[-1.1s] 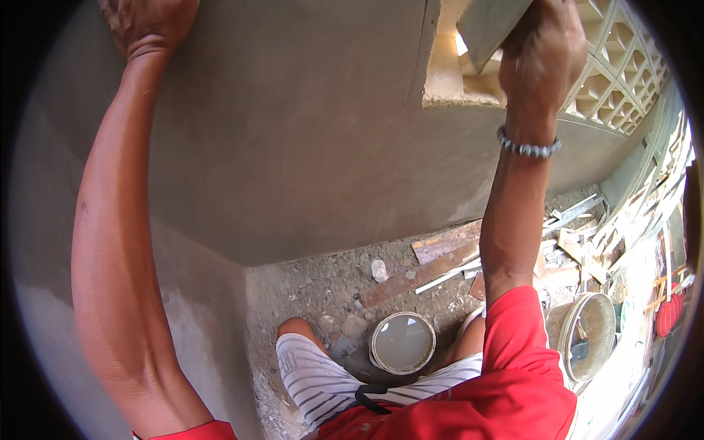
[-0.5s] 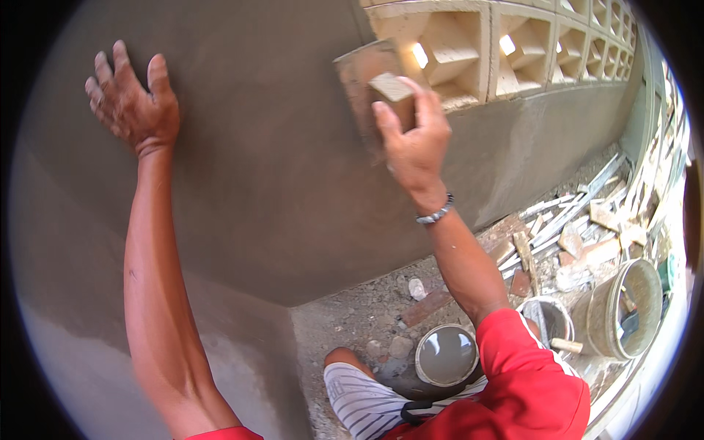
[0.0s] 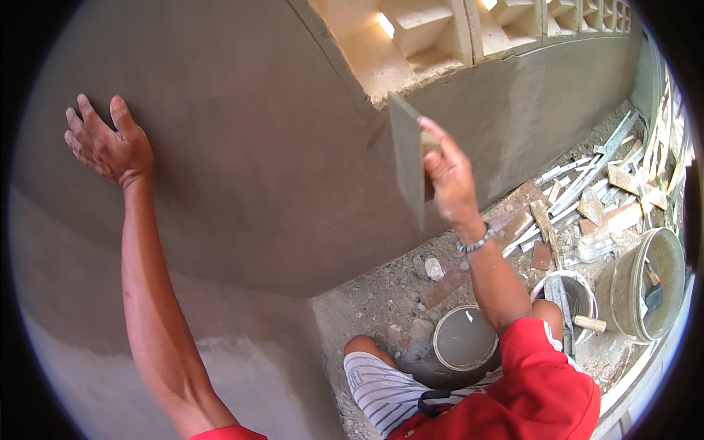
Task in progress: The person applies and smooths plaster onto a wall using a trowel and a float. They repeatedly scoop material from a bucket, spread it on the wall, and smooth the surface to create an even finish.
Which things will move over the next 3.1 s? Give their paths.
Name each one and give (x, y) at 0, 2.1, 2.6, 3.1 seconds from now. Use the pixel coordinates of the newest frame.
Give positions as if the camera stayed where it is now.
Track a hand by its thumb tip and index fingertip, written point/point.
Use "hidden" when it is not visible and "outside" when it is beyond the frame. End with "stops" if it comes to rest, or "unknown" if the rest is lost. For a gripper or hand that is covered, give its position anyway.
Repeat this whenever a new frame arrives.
rectangular plastering trowel with wooden handle: (409, 157) (369, 89) (353, 81) (397, 121)
right hand: (420, 159)/(410, 126) (370, 62)/(370, 39) (337, 22)/(332, 9) (400, 120)/(413, 95)

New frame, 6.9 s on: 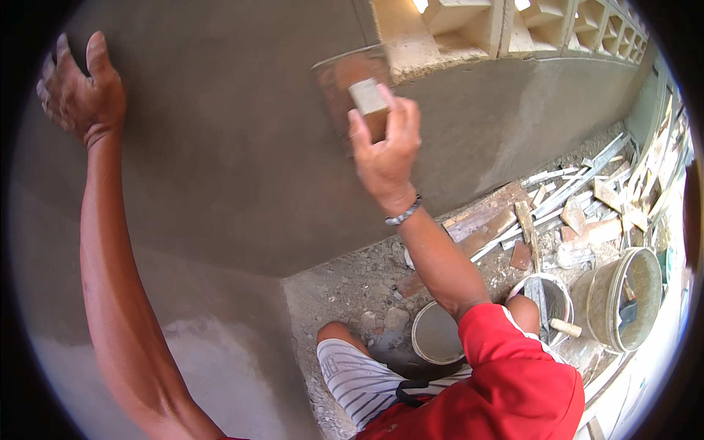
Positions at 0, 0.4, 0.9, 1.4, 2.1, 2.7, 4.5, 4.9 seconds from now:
rectangular plastering trowel with wooden handle: (356, 97) (361, 81) (319, 34) (267, 31) (210, 30) (311, 99) (319, 138) (331, 199)
right hand: (352, 117)/(379, 85) (358, 106)/(390, 72) (313, 69)/(343, 24) (281, 66)/(293, 11) (268, 38)/outside (344, 110)/(313, 83) (343, 165)/(331, 123) (340, 218)/(342, 185)

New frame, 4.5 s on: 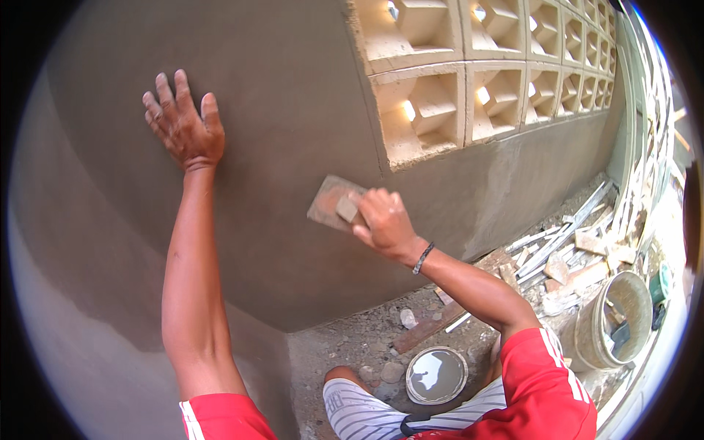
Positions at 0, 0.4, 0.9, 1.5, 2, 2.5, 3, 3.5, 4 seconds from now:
rectangular plastering trowel with wooden handle: (342, 207) (345, 254) (461, 350) (443, 380) (472, 255) (489, 163) (486, 157) (481, 157) (473, 161)
right hand: (357, 228)/(351, 197) (351, 269)/(354, 245) (452, 348)/(455, 335) (443, 374)/(442, 372) (483, 245)/(468, 247) (511, 163)/(496, 153) (507, 156)/(492, 146) (505, 156)/(487, 146) (496, 157)/(482, 147)

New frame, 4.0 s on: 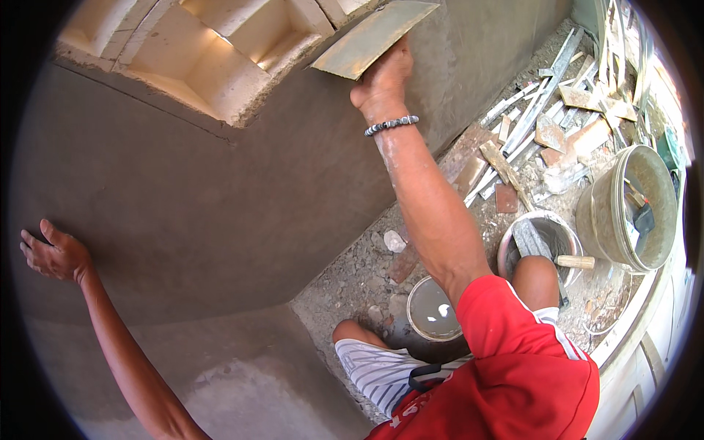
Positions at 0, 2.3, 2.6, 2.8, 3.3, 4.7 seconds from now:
rectangular plastering trowel with wooden handle: (373, 38) (429, 261) (412, 147) (410, 66) (389, 46) (365, 51)
right hand: (405, 19)/(381, 14) (437, 265)/(422, 243) (426, 142)/(403, 133) (430, 69)/(406, 54) (406, 47)/(387, 32) (383, 45)/(373, 34)

